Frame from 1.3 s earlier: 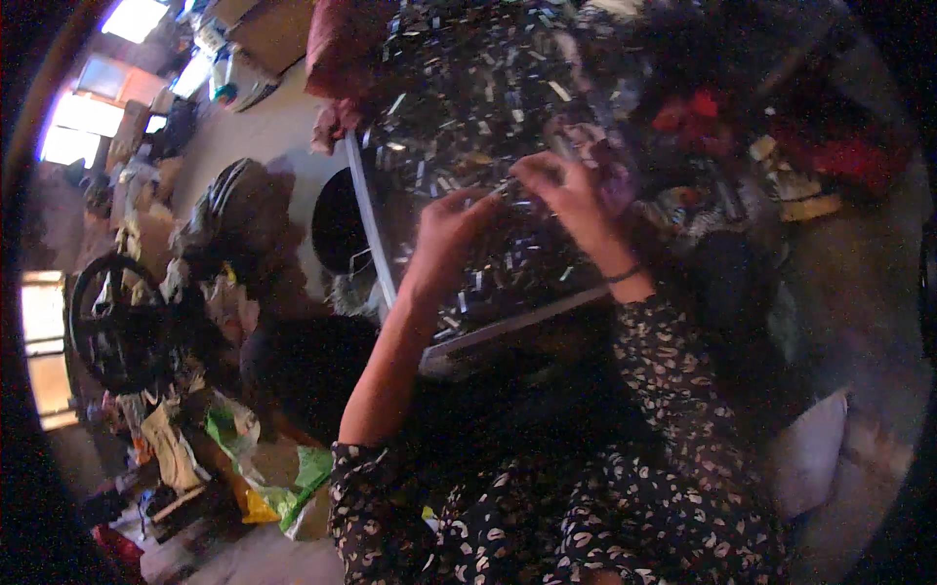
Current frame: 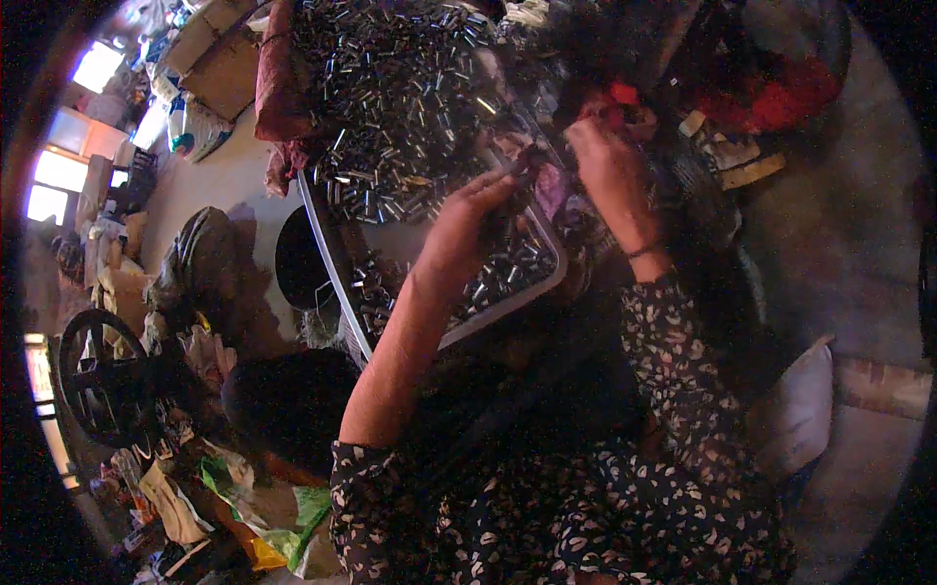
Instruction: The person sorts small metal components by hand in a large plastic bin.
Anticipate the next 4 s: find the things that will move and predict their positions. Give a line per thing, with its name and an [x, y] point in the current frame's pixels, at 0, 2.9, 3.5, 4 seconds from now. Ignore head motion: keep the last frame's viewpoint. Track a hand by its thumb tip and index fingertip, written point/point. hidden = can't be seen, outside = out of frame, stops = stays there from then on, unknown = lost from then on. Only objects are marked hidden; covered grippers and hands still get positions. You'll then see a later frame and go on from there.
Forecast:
green and black press handwheel: [802, 32] outside hidden hidden
handful of small metal tubes: hidden [484, 126] [335, 229] [374, 229]
left hand: [506, 177]/[525, 169] [467, 109]/[486, 111] [317, 208]/[332, 201] [380, 212]/[388, 211]
right hand: [570, 131]/[573, 124] [733, 52]/[759, 31] [423, 193]/[418, 189] [434, 189]/[428, 179]

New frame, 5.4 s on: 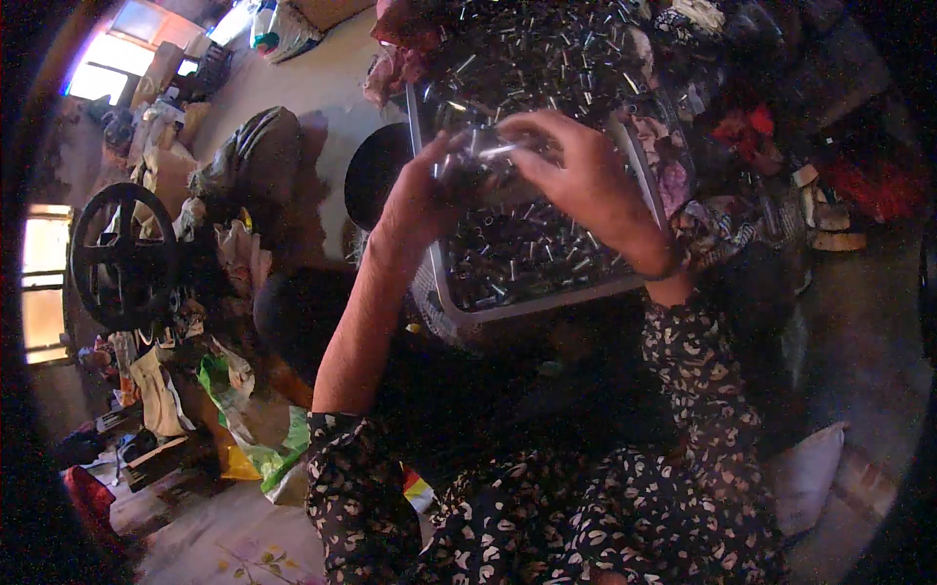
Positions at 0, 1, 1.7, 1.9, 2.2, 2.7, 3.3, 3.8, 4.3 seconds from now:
small shiny metal tube: hidden [551, 153] [566, 158] [573, 157] [558, 161] [548, 156] [551, 164] [551, 169] [563, 173]
left hand: [468, 146]/[482, 141] [447, 124]/[477, 132] [522, 182]/[516, 179] [530, 165]/[526, 167] [520, 165]/[539, 172] [528, 165]/[534, 165] [529, 177]/[531, 174] [529, 180]/[531, 181] [556, 183]/[556, 186]
right hand: [520, 158]/[512, 134] [560, 147]/[550, 133] [582, 154]/[576, 149] [580, 151]/[574, 147] [571, 164]/[567, 159] [578, 150]/[572, 150] [570, 147]/[571, 150] [572, 149]/[562, 157] [580, 156]/[576, 161]

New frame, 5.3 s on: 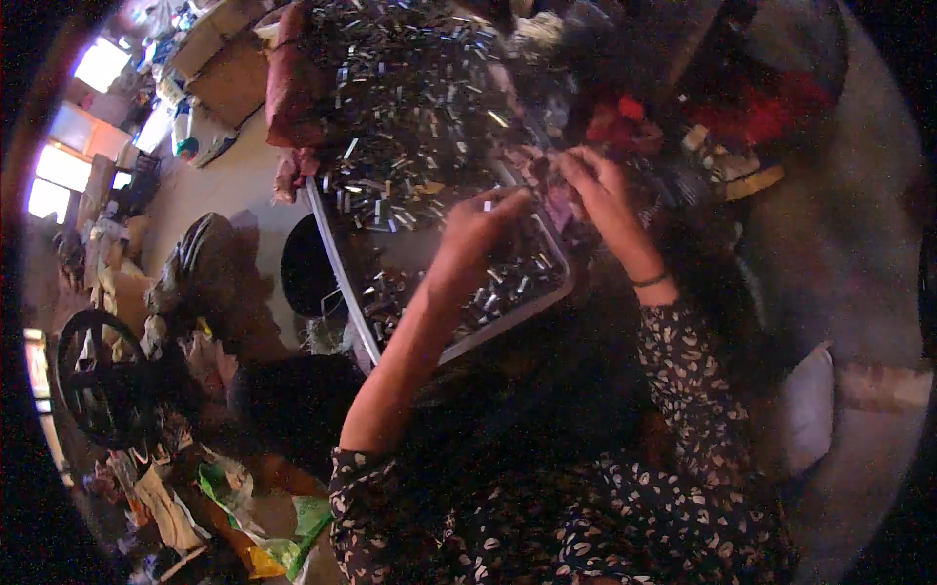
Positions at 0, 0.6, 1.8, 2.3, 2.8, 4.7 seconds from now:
green and black press handwheel: [802, 32] [802, 32] outside outside outside hidden
left hand: [521, 197]/[530, 201] [524, 200]/[526, 202] [532, 126]/[536, 135] [559, 112]/[554, 120] [470, 117]/[489, 120] [377, 255]/[370, 247]
right hand: [563, 162]/[560, 167] [710, 137]/[709, 120] unknown

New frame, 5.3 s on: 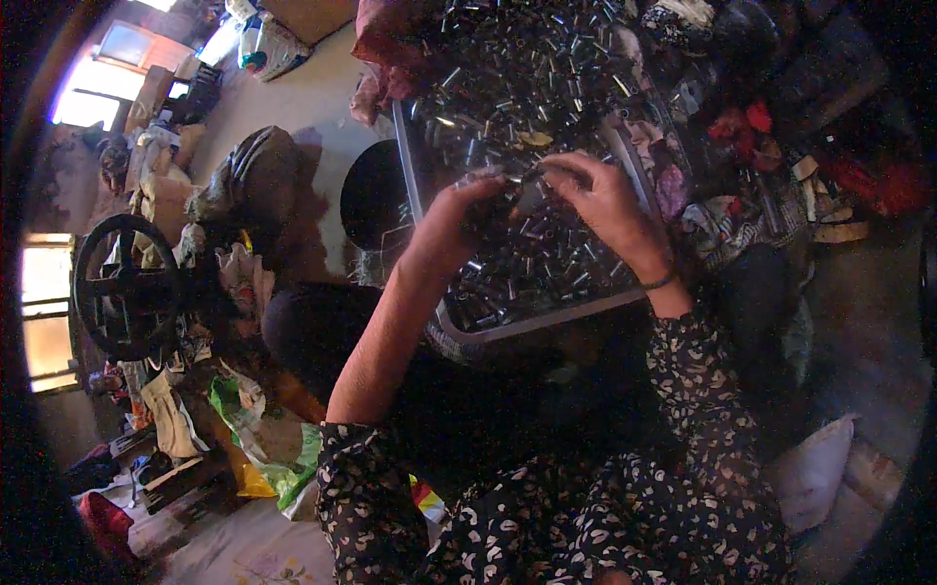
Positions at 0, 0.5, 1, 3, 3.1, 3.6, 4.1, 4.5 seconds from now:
small shiny metal tube: [527, 177] [529, 179] [534, 177] [639, 172] hidden hidden hidden hidden
left hand: [493, 185]/[509, 174] [509, 190]/[515, 176] [522, 203]/[520, 183] [636, 181]/[626, 179] [633, 183]/[624, 180] [648, 152]/[647, 158] [635, 105]/[640, 119] [635, 104]/[634, 115]
right hand: [546, 180]/[544, 164] [554, 171]/[550, 169] [552, 172]/[548, 172] [666, 167]/[660, 162] [760, 170]/[760, 157] unknown

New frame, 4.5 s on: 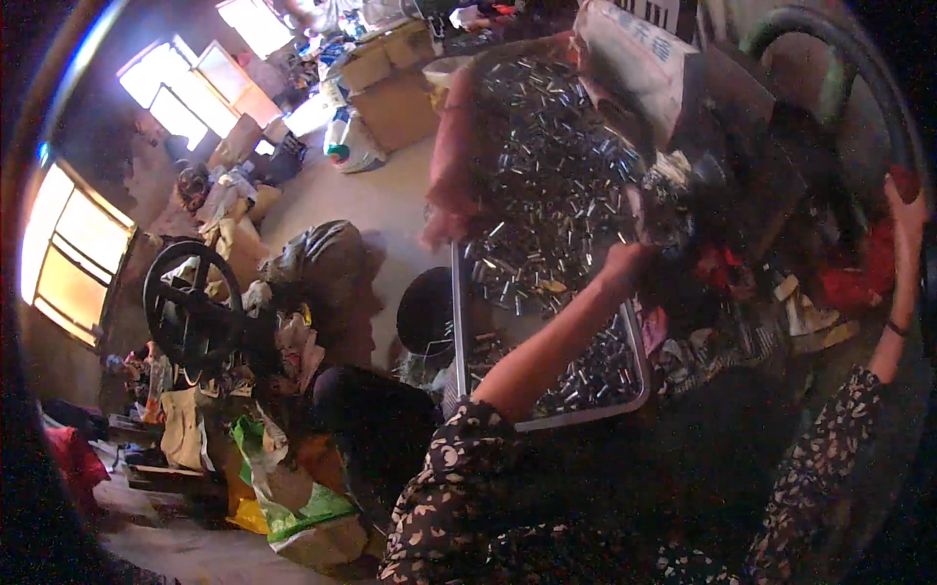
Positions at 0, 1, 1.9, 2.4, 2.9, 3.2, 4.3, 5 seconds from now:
green and black press handwheel: [842, 99] [838, 146] hidden hidden hidden hidden hidden hidden
handful of small metal tubes: hidden [629, 259] [445, 294] [457, 314] [457, 313] [450, 310] [441, 308] [421, 305]
left hand: [653, 248]/[653, 257] [633, 240]/[636, 242] [433, 277]/[450, 268] [446, 290]/[467, 291] [445, 294]/[463, 287] [434, 289]/[457, 286] [429, 288]/[450, 277] [414, 292]/[425, 293]
right hand: [889, 164]/[898, 155] [847, 247]/[872, 240] [494, 341]/[492, 332] [490, 315]/[495, 305] [493, 301]/[490, 288] [560, 307]/[550, 298] [545, 308]/[539, 290] [545, 320]/[540, 305]

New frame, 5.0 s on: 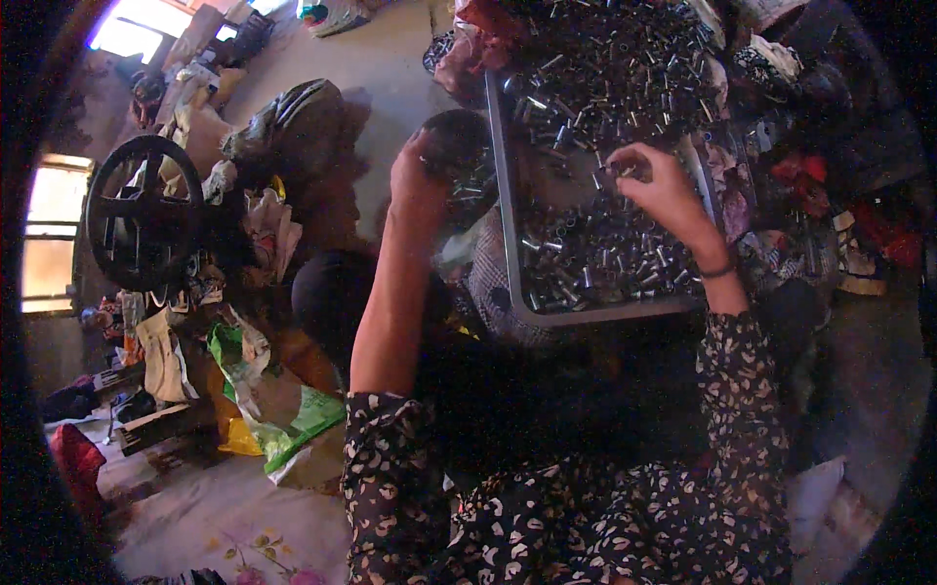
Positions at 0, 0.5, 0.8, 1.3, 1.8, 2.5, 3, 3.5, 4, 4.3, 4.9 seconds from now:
small shiny metal tube: hidden hidden hidden hidden hidden [637, 175] [638, 180] [643, 179] [648, 178] [726, 176] hidden
left hand: [435, 135]/[447, 137] [517, 137]/[521, 124] [558, 185]/[557, 182] [608, 159]/[602, 160] [613, 168]/[620, 168] [626, 185]/[622, 170] [629, 188]/[625, 177] [629, 190]/[625, 174] [647, 186]/[642, 170] [652, 186]/[653, 186] [693, 201]/[690, 205]
right hand: [621, 178]/[614, 159] [653, 187]/[646, 168] [656, 192]/[651, 173] [663, 168]/[660, 154] [666, 165]/[657, 161] [660, 167]/[651, 168] [659, 168]/[653, 170] [665, 166]/[648, 171] [676, 171]/[665, 175] [741, 171]/[731, 167] [713, 185]/[705, 190]

